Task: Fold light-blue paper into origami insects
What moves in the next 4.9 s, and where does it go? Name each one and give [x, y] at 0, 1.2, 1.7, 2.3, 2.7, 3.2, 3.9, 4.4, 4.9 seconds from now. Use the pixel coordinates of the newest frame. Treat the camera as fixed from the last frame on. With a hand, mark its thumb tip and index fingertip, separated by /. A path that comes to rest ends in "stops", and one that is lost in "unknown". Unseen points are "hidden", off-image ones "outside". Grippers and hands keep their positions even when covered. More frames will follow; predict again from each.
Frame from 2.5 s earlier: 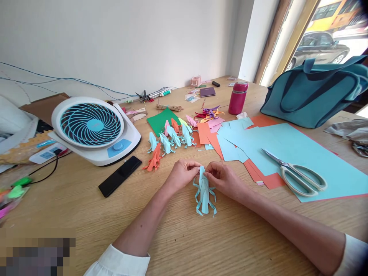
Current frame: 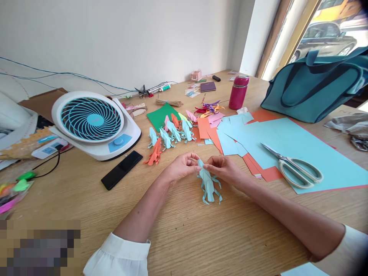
left hand: [205, 170]/[200, 162] [203, 165]/[205, 167] [204, 165]/[205, 166] [206, 164]/[206, 166] [206, 162]/[207, 166] [207, 162]/[206, 167] [199, 160]/[202, 162] [204, 176]/[204, 176] [199, 173]/[195, 173]
right hand: [202, 166]/[207, 172] [203, 164]/[208, 166] [203, 163]/[208, 168] [203, 166]/[209, 168] [204, 163]/[209, 168] [204, 164]/[208, 169] [211, 160]/[209, 160] [217, 179]/[219, 180] [212, 166]/[210, 168]

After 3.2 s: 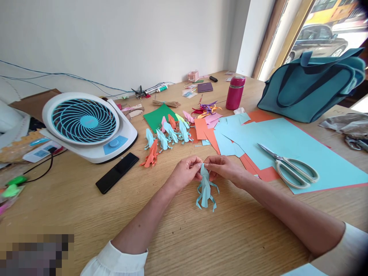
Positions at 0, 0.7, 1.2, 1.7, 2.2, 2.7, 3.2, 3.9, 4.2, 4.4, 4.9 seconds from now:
light-blue origami insect: [205, 186] [204, 184] [204, 184] [203, 180] stops
left hand: [204, 164]/[204, 169] [196, 162]/[199, 164] [202, 177]/[202, 178] [196, 175]/[192, 175] [199, 169]/[196, 168] [200, 170]/[199, 169] [195, 176]/[203, 173] [195, 178]/[203, 173] [195, 178]/[204, 174] [194, 180]/[204, 172] [199, 184]/[194, 181]
right hand: [201, 166]/[205, 171] [208, 162]/[207, 162] [215, 181]/[217, 181] [209, 167]/[207, 170] [205, 190]/[206, 181] [206, 187]/[205, 182] [205, 187]/[206, 182] [206, 186]/[206, 184] [205, 186]/[206, 183] [204, 186]/[205, 182] [217, 169]/[215, 169]

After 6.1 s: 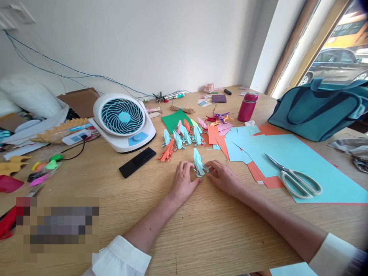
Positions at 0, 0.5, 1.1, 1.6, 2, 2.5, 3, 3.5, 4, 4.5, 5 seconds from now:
light-blue origami insect: [199, 163] [200, 163] [205, 162] [205, 165] [205, 165] [199, 162] [196, 162] [190, 147] stops
left hand: [200, 179]/[196, 169] [208, 176]/[196, 168] [198, 173]/[196, 167] [196, 173]/[199, 171] [196, 173]/[199, 171] [197, 172]/[193, 171] [185, 163]/[185, 167] [190, 165]/[191, 162] [190, 166]/[192, 168] [199, 176]/[201, 179] [199, 178]/[201, 182]
right hand: [209, 174]/[204, 169] [198, 152]/[198, 148] [210, 155]/[213, 156] [206, 158]/[210, 161] [205, 157]/[209, 161] [213, 153]/[214, 150] [200, 177]/[199, 171] [200, 156]/[195, 154] [203, 165]/[200, 163] [207, 175]/[202, 172] [207, 176]/[203, 175]

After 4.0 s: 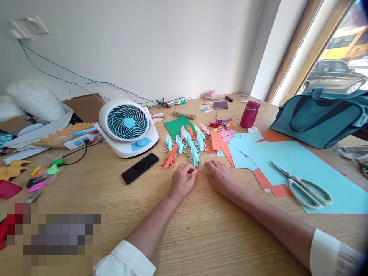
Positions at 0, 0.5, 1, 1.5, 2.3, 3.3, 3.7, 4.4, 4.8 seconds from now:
scissors with pale handles: [302, 187] [302, 187] [302, 187] [302, 187] [297, 185] [336, 176] [332, 175] stops
left hand: [195, 173]/[197, 175] [204, 183]/[206, 187] [205, 186]/[207, 190] [206, 182]/[203, 189] [209, 188]/[210, 193] stops
right hand: [208, 172]/[205, 169] [213, 182]/[207, 179] [213, 183]/[208, 182] [231, 167]/[227, 163] [295, 181]/[300, 183] [277, 160]/[292, 163] [281, 160]/[293, 159] [276, 159]/[286, 162] [273, 160]/[287, 160]

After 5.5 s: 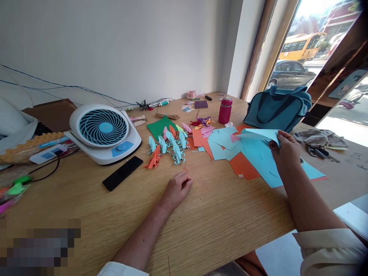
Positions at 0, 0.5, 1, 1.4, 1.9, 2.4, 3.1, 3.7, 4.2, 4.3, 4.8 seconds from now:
light-blue rectangular paper sheet: [259, 137] [221, 181] [216, 185] [213, 191] [205, 193] [195, 194] [192, 196] [196, 196] [196, 188] [196, 193] [194, 201]
left hand: [191, 181]/[191, 185] [188, 180]/[180, 162] [195, 189]/[204, 182] [201, 201]/[214, 195] [207, 206]/[208, 200] [200, 203]/[201, 202] [205, 225]/[203, 206] [203, 199]/[199, 203] [206, 188]/[203, 182] [204, 190]/[201, 187] [206, 192]/[204, 191]
right hand: [278, 130]/[272, 129] [226, 171]/[220, 171] [224, 173]/[218, 174] [224, 174]/[218, 177] [234, 179]/[228, 181] [231, 198]/[220, 198] [227, 206]/[212, 202] [225, 197]/[223, 200] [224, 197]/[223, 198] [224, 199]/[221, 197] [232, 189]/[225, 191]

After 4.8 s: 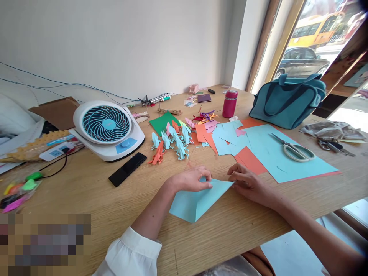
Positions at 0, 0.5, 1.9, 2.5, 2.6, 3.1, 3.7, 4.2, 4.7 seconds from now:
light-blue rectangular paper sheet: [199, 197] [203, 198] [198, 179] [198, 180] [197, 180] [197, 184] stops
left hand: [211, 187]/[208, 186] [212, 185]/[209, 184] [196, 167]/[195, 170] [199, 168]/[196, 170] [200, 168]/[197, 169] [204, 170]/[204, 173] stops
right hand: [237, 185]/[230, 186] [239, 179]/[237, 182] [220, 157]/[217, 156] [220, 159]/[219, 160] [218, 161]/[218, 162] [216, 165]/[214, 163] [217, 162]/[218, 168] [220, 159]/[219, 167] [221, 159]/[220, 168]

